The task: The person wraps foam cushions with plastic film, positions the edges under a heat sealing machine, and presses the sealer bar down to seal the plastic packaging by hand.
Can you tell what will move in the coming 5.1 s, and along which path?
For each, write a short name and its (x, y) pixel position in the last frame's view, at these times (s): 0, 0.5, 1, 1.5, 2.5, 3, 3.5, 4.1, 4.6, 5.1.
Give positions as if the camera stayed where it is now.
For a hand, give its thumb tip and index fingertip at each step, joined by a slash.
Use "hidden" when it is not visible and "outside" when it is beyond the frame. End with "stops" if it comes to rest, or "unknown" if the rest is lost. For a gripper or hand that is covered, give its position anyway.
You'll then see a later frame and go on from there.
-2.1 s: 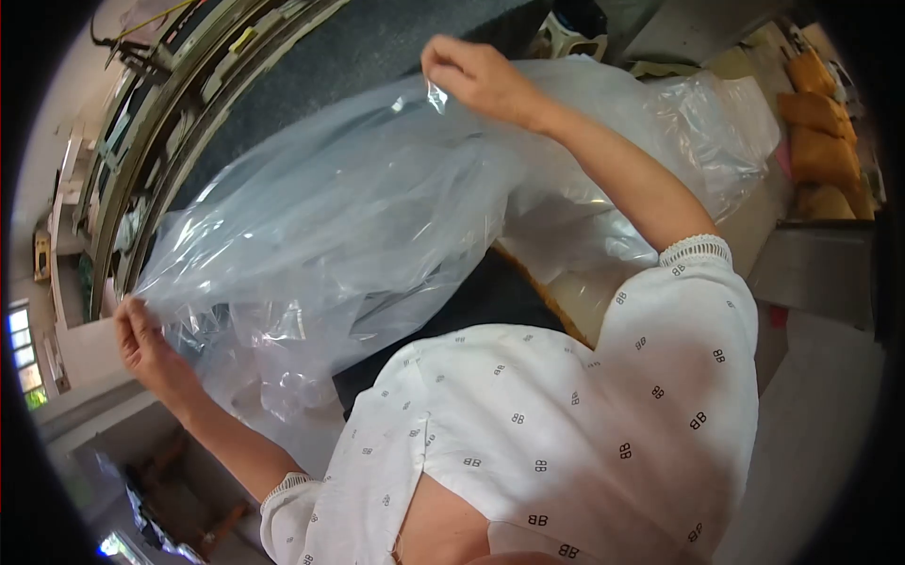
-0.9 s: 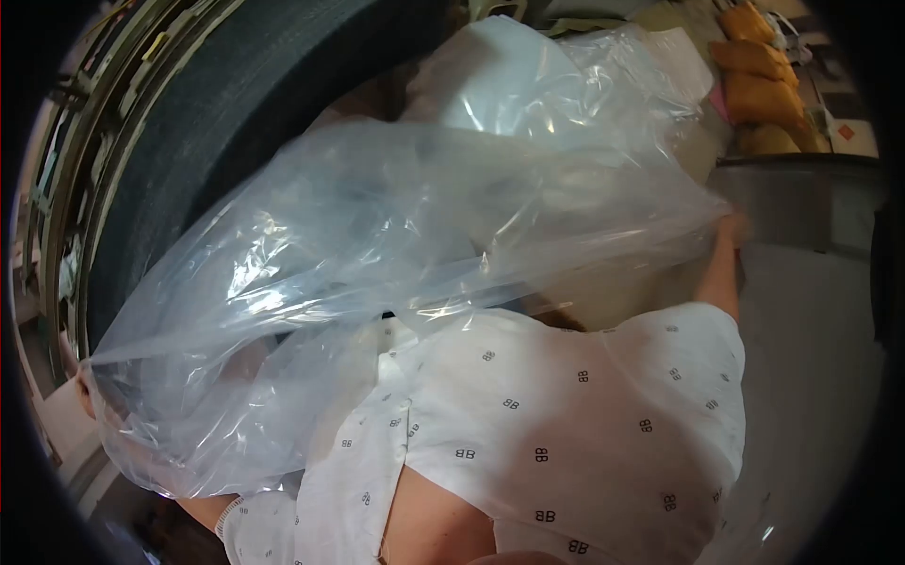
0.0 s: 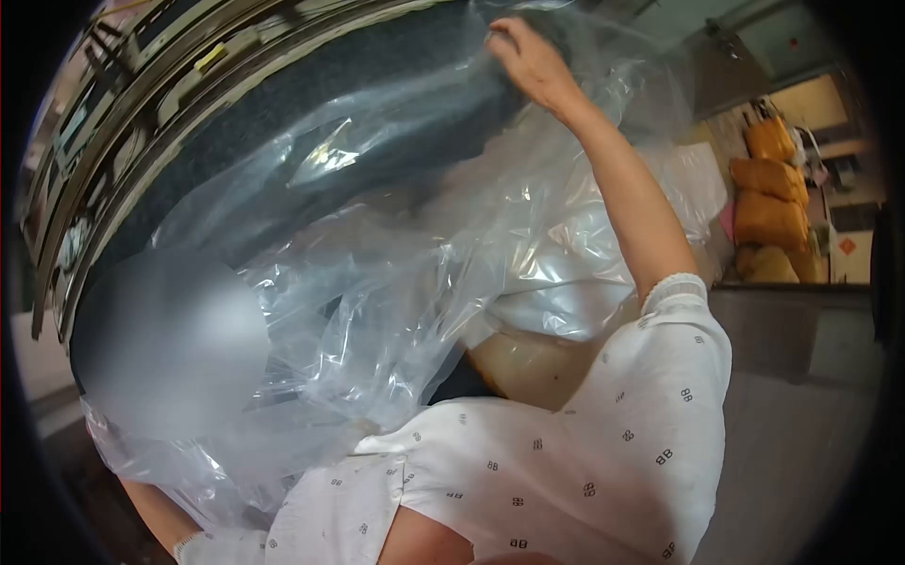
large clear plastic bag: (375, 254) (259, 343) (280, 353) (255, 360) (317, 374) (297, 284) (293, 270) (293, 279) (292, 287) (284, 310)
left hand: (82, 378)/(80, 378) (80, 363)/(79, 363) (73, 342)/(73, 343) (69, 333)/(71, 335) (80, 322)/(82, 318) (85, 369)/(87, 373) (85, 374)/(86, 374) (86, 373)/(87, 375) (81, 387)/(79, 385) (92, 452)/(89, 444)
right hand: (510, 35)/(516, 22) (470, 9)/outside (525, 252)/(520, 242) (358, 356)/(343, 344) unknown

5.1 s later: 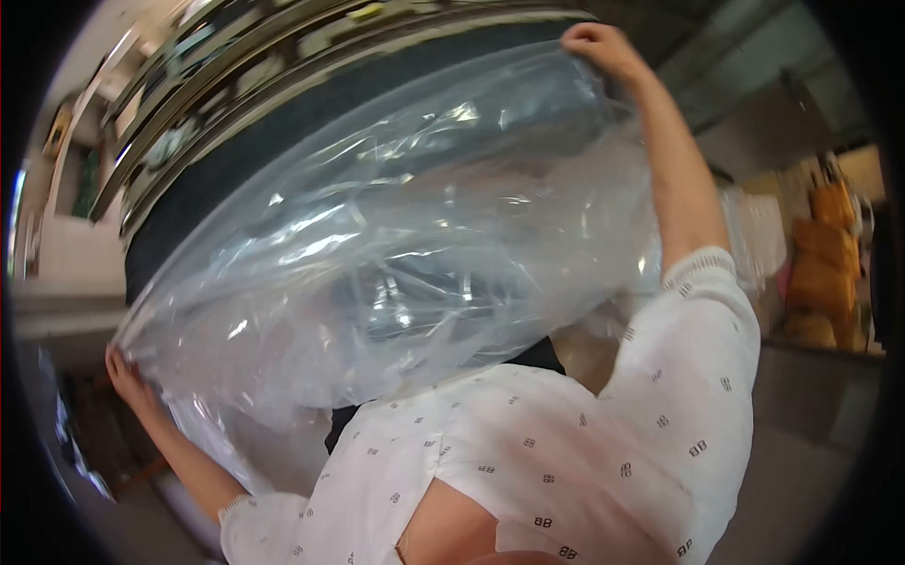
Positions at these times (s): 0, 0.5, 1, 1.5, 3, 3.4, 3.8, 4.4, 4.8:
large clear plastic bag: (389, 247) (350, 221) (348, 206) (345, 198) (397, 258) (324, 277) (337, 266) (364, 219) (335, 268)
long metal heat sealer bar: (262, 35) (262, 35) (262, 35) (287, 52) (252, 39) stops
left hand: (111, 352)/(109, 344) (125, 239)/(128, 238) (126, 215)/(128, 222) (114, 230)/(121, 228) (223, 237)/(230, 240) (86, 353)/(86, 348) (150, 238)/(150, 241) (153, 250)/(150, 244) (155, 227)/(152, 230)
right hand: (570, 38)/(570, 36) (553, 4)/(553, 2) outside outside (553, 86)/(546, 82) (653, 170)/(648, 171) (568, 243)/(565, 198) (624, 99)/(618, 89) (543, 80)/(544, 55)

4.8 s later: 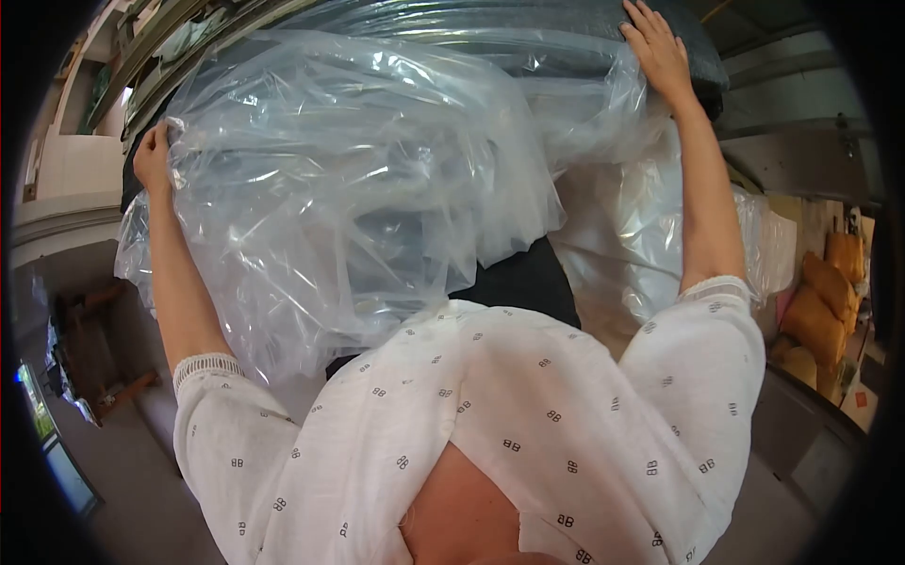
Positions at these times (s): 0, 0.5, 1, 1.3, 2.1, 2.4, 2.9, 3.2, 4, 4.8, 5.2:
large clear plastic bag: (368, 177) (356, 182) (523, 176) (426, 140) (436, 139) (436, 134) (420, 162) (414, 182) (352, 133) (316, 128) (265, 171)
long metal heat sealer bar: (163, 35) (163, 35) (163, 35) (163, 35) (163, 35) (163, 35) (163, 35) (163, 35) (163, 35) outside outside
left hand: (161, 124)/(157, 128) (137, 138)/(138, 144) (196, 97)/(198, 94) (142, 176)/(143, 172) (140, 180)/(142, 175) (139, 179)/(140, 175) (119, 273)/(119, 262) (162, 297)/(163, 288) (142, 102)/(142, 103) (130, 117)/(135, 117) (98, 184)/(101, 179)
right hand: (636, 33)/(641, 11) (552, 210)/(552, 192) unknown

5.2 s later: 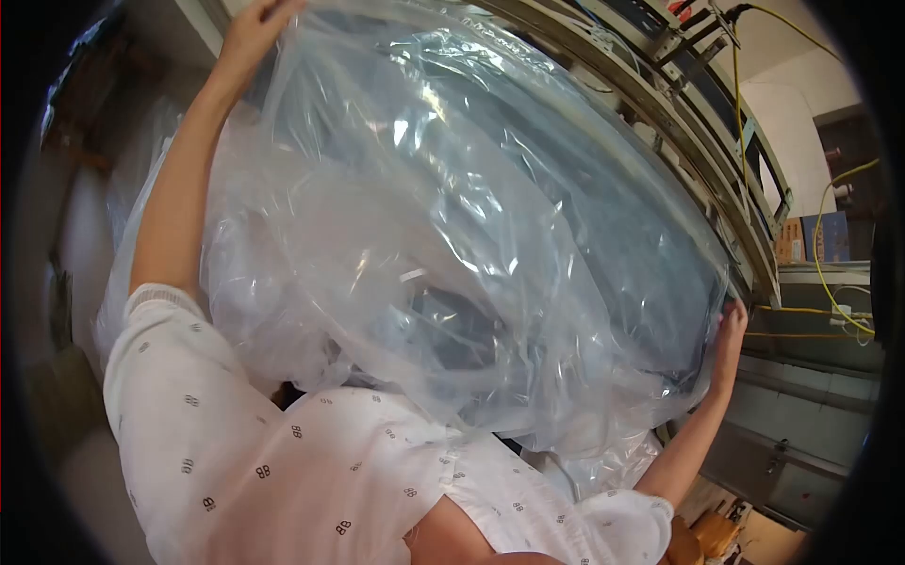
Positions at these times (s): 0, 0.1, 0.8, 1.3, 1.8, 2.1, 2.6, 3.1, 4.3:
large clear plastic bag: (452, 233) (429, 258) (405, 249) (324, 246) (204, 293) (168, 318) (238, 299) (190, 319) (190, 319)
left hand: (290, 4)/(293, 2) (190, 86)/(193, 80) (436, 269)/(445, 266) (315, 268)/(341, 258) (212, 325)/(226, 303) (63, 448)/(60, 442) (75, 361)/(70, 353) (249, 394)/(237, 375) (399, 236)/(407, 220)
right hand: (737, 311)/(736, 300) (702, 370)/(720, 345) (491, 372)/(505, 340) (431, 333)/(437, 294) (105, 436)/(87, 374) (566, 229)/(553, 203) (669, 283)/(666, 267) (703, 340)/(704, 328) (602, 399)/(600, 406)

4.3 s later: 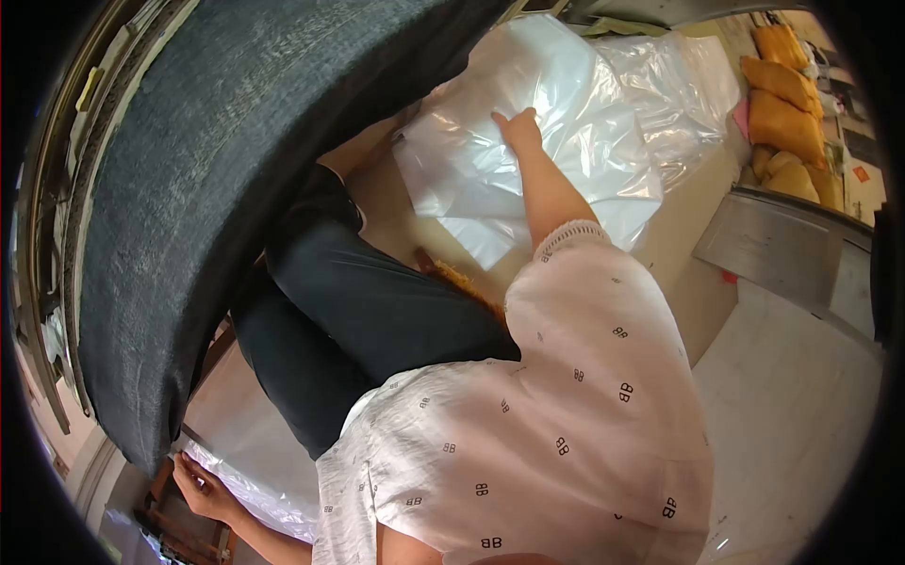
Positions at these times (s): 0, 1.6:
large clear plastic bag: (523, 141) (465, 112)
left hand: (187, 461)/(177, 455) (82, 456)/(72, 441)

